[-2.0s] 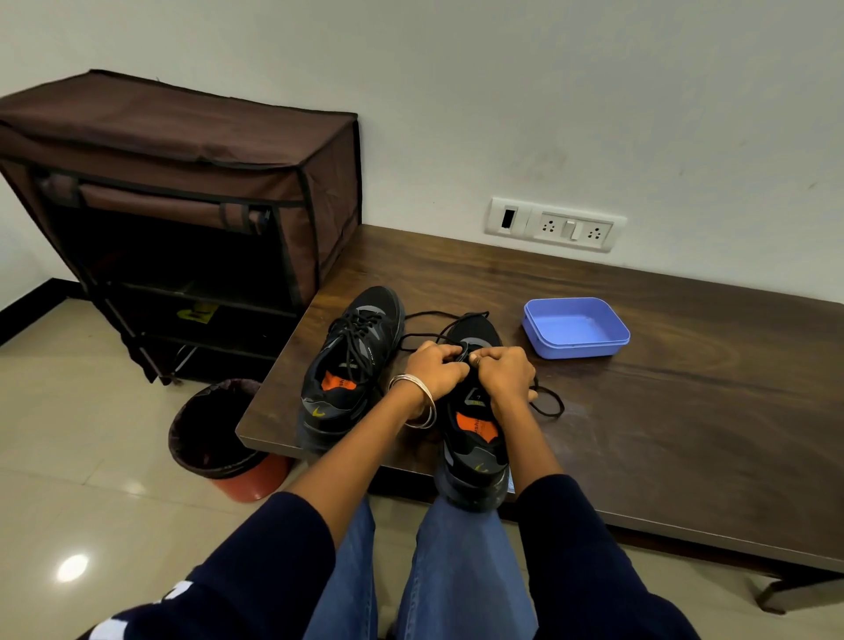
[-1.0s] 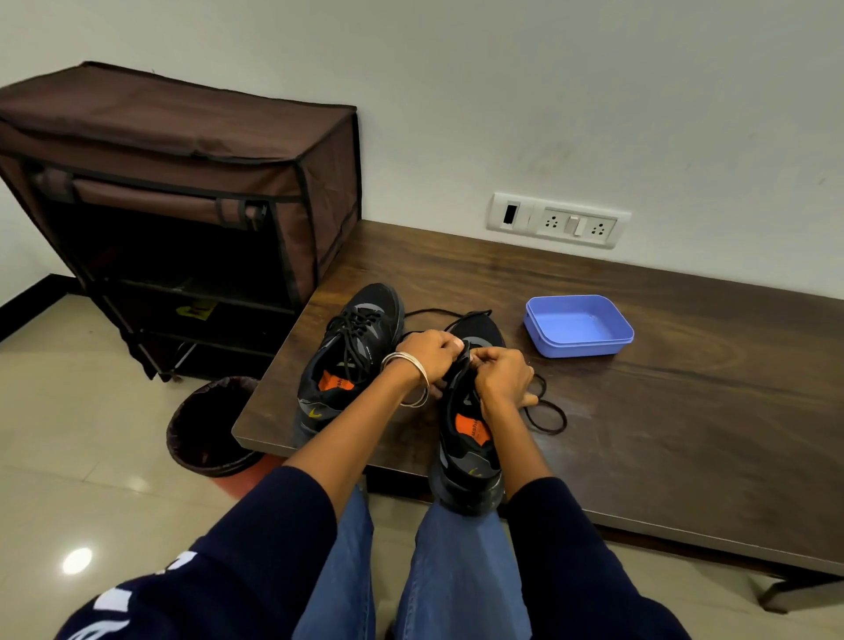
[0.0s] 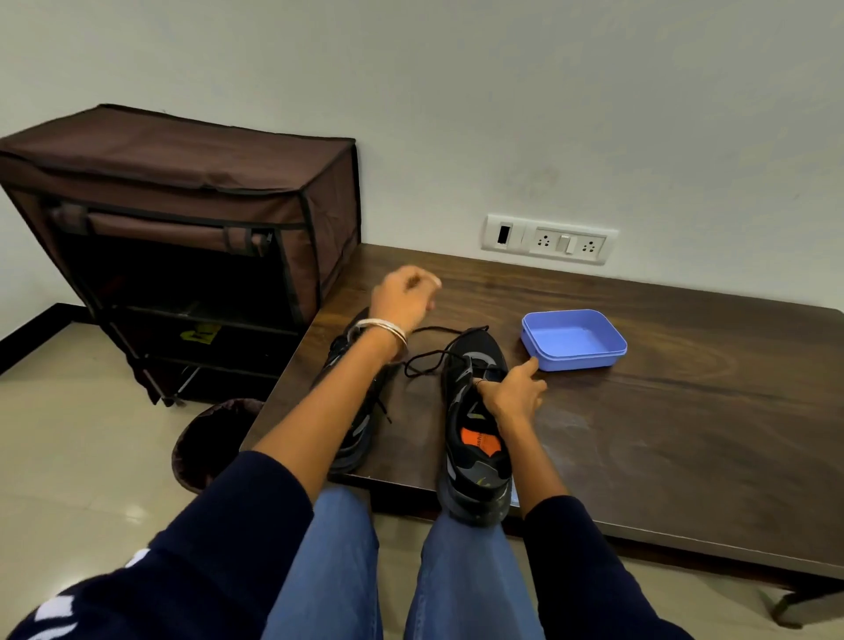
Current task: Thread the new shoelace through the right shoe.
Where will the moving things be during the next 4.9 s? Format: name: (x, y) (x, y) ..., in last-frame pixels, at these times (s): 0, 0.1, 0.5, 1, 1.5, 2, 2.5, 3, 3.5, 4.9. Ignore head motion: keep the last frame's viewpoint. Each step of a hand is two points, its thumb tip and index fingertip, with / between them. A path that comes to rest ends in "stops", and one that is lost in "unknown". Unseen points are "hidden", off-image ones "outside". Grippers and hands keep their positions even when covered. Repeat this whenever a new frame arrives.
black shoelace: (435, 354) (468, 356) (466, 352) (440, 344) (475, 361) (449, 350) (454, 354) (494, 320) (532, 304) (490, 354)
left hand: (436, 298)/(442, 301) (458, 352)/(460, 352) (446, 336)/(455, 339) (440, 268)/(457, 280) (471, 355)/(449, 375) (429, 332)/(432, 352) (437, 345)/(442, 346) (521, 290)/(526, 289) (480, 322)/(473, 288) (484, 343)/(484, 344)
right hand: (474, 380)/(534, 360) (476, 382)/(535, 358) (475, 383)/(547, 357) (477, 383)/(548, 361) (475, 383)/(539, 362) (475, 385)/(534, 365) (467, 384)/(506, 367) (533, 283)/(519, 282) (558, 306)/(561, 283) (488, 366)/(500, 350)

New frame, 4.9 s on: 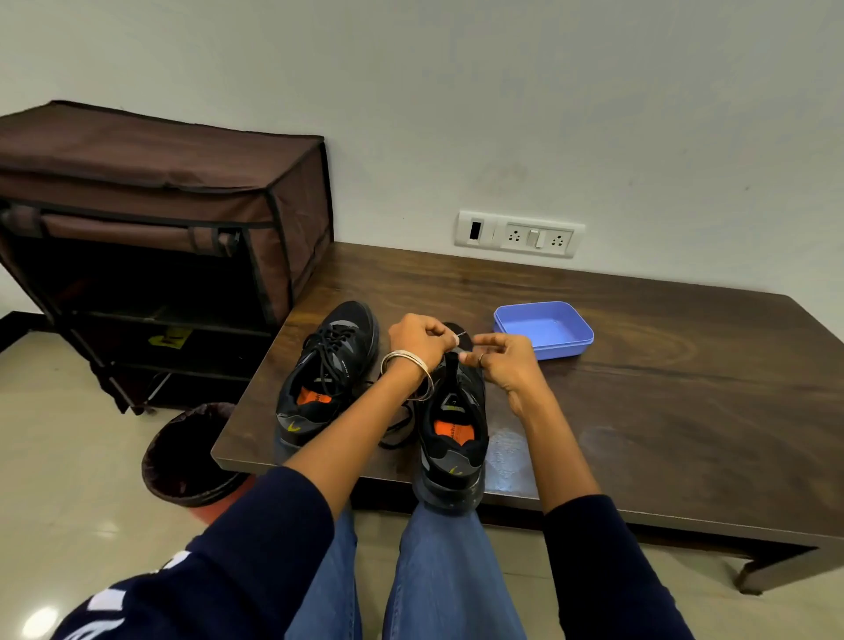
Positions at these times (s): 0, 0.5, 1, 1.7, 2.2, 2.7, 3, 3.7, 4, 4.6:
black shoelace: (460, 346) (461, 365) (463, 366) (468, 368) (477, 355) (469, 371) (504, 338) (479, 357) (490, 348) (464, 353)
left hand: (455, 336)/(454, 337) (447, 362)/(451, 372) (458, 363)/(461, 368) (457, 366)/(461, 373) (467, 392)/(451, 359) (467, 394)/(436, 348) (465, 394)/(418, 340) (467, 398)/(412, 331) (470, 395)/(416, 336) (454, 387)/(443, 369)
right hand: (459, 358)/(470, 343) (462, 386)/(464, 373) (462, 384)/(461, 369) (478, 368)/(468, 372) (521, 332)/(509, 327) (478, 369)/(481, 372) (582, 290)/(582, 288) (498, 340)/(501, 356) (532, 316)/(539, 339) (470, 348)/(465, 348)

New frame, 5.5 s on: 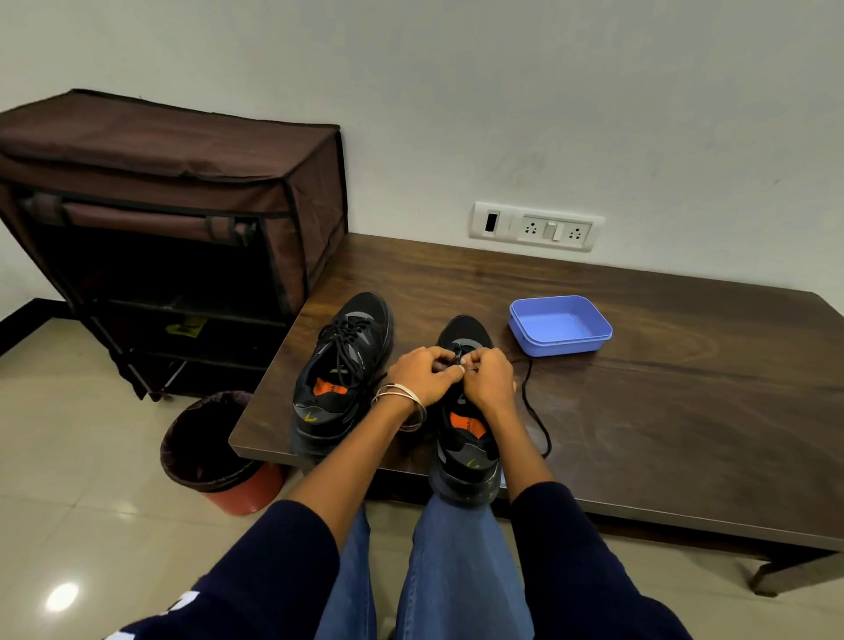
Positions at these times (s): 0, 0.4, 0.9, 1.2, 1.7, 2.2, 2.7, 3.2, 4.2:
black shoelace: (460, 360) (459, 355) (434, 342) (457, 358) (453, 333) (456, 359) (444, 333) (437, 372) (474, 308)
left hand: (459, 361)/(457, 360) (445, 347)/(440, 358) (402, 272)/(407, 281) (453, 359)/(446, 364) (443, 299)/(447, 300) (446, 357)/(440, 349) (417, 285)/(425, 293) (417, 366)/(409, 366) (457, 234)/(466, 277)
right hand: (467, 368)/(460, 374) (465, 370)/(467, 355) (459, 376)/(503, 347) (461, 378)/(510, 345) (463, 378)/(521, 344) (461, 377)/(520, 340) (459, 377)/(537, 349) (456, 379)/(525, 346) (494, 292)/(470, 314)

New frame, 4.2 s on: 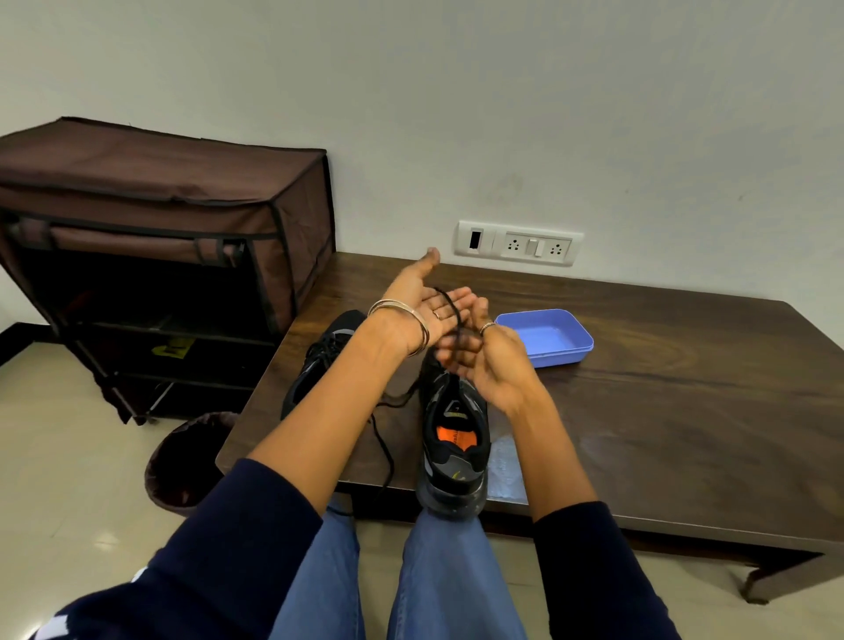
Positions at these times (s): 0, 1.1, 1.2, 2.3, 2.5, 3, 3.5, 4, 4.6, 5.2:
black shoelace: (456, 323) (465, 327) (465, 334) (469, 374) (467, 375) (469, 376) (465, 375) (496, 364) (488, 352) (480, 379)
left hand: (438, 253)/(449, 293) (447, 322)/(459, 316) (452, 333)/(459, 323) (454, 377)/(463, 384) (460, 376)/(466, 384) (456, 376)/(463, 389) (462, 383)/(460, 381) (465, 405)/(441, 360) (468, 407)/(414, 349) (467, 411)/(406, 345)
right hand: (476, 307)/(453, 329) (480, 333)/(479, 331) (482, 337)/(478, 335) (475, 390)/(473, 383) (472, 391)/(471, 379) (471, 395)/(470, 379) (469, 370)/(466, 378) (570, 330)/(562, 326) (531, 323)/(527, 327) (483, 378)/(492, 392)

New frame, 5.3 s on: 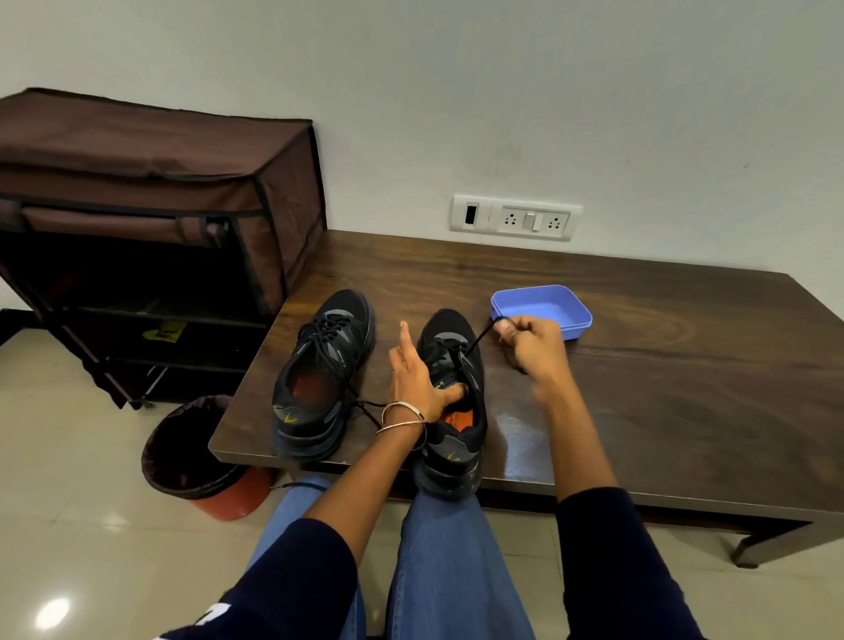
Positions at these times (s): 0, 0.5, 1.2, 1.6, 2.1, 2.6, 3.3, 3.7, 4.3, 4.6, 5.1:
black shoelace: (479, 338) (488, 346) (444, 358) (440, 357) (440, 359) (431, 343) (421, 329) (432, 353) (409, 358) (428, 361) (419, 379)
left hand: (462, 391)/(400, 324) (460, 378)/(438, 352) (434, 356)/(436, 352) (430, 358)/(437, 356) (432, 350)/(430, 360) (401, 311)/(415, 322) (392, 283)/(398, 286) (427, 356)/(423, 345) (409, 323)/(394, 352) (424, 359)/(415, 370) (413, 377)/(410, 386)
right hand: (501, 325)/(500, 339) (549, 329)/(547, 339) (452, 358)/(451, 360) (450, 359)/(445, 360) (462, 371)/(455, 340) (441, 391)/(507, 346) (438, 391)/(515, 352) (443, 390)/(472, 390) (448, 392)/(468, 391) stops

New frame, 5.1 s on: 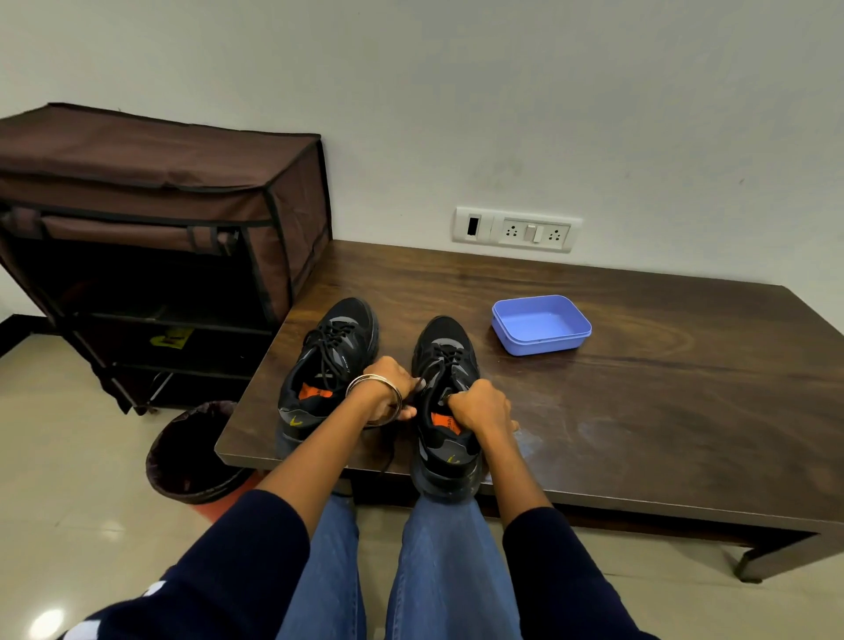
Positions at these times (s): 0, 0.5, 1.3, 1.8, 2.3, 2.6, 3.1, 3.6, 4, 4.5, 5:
black shoelace: (422, 384) (422, 317) (460, 327) (454, 338) (459, 364) (461, 363) (465, 364) (471, 360) (501, 357) (494, 341) (477, 370)
left hand: (416, 382)/(413, 391) (427, 261)/(432, 288) (416, 328)/(407, 335) (444, 332)/(443, 337) (442, 365)/(445, 378) (449, 362)/(451, 375) (455, 367)/(459, 375) (460, 372)/(444, 354) (458, 384)/(420, 339) (458, 387)/(410, 340) (459, 392)/(420, 351)
right hand: (453, 399)/(471, 397) (450, 314)/(443, 319) (528, 323)/(524, 325) (452, 349)/(464, 345) (468, 373)/(467, 372) (465, 373)/(465, 368) (468, 353)/(467, 386) (496, 353)/(487, 359) (564, 296)/(557, 295) (546, 305)/(553, 305) (476, 371)/(478, 375)

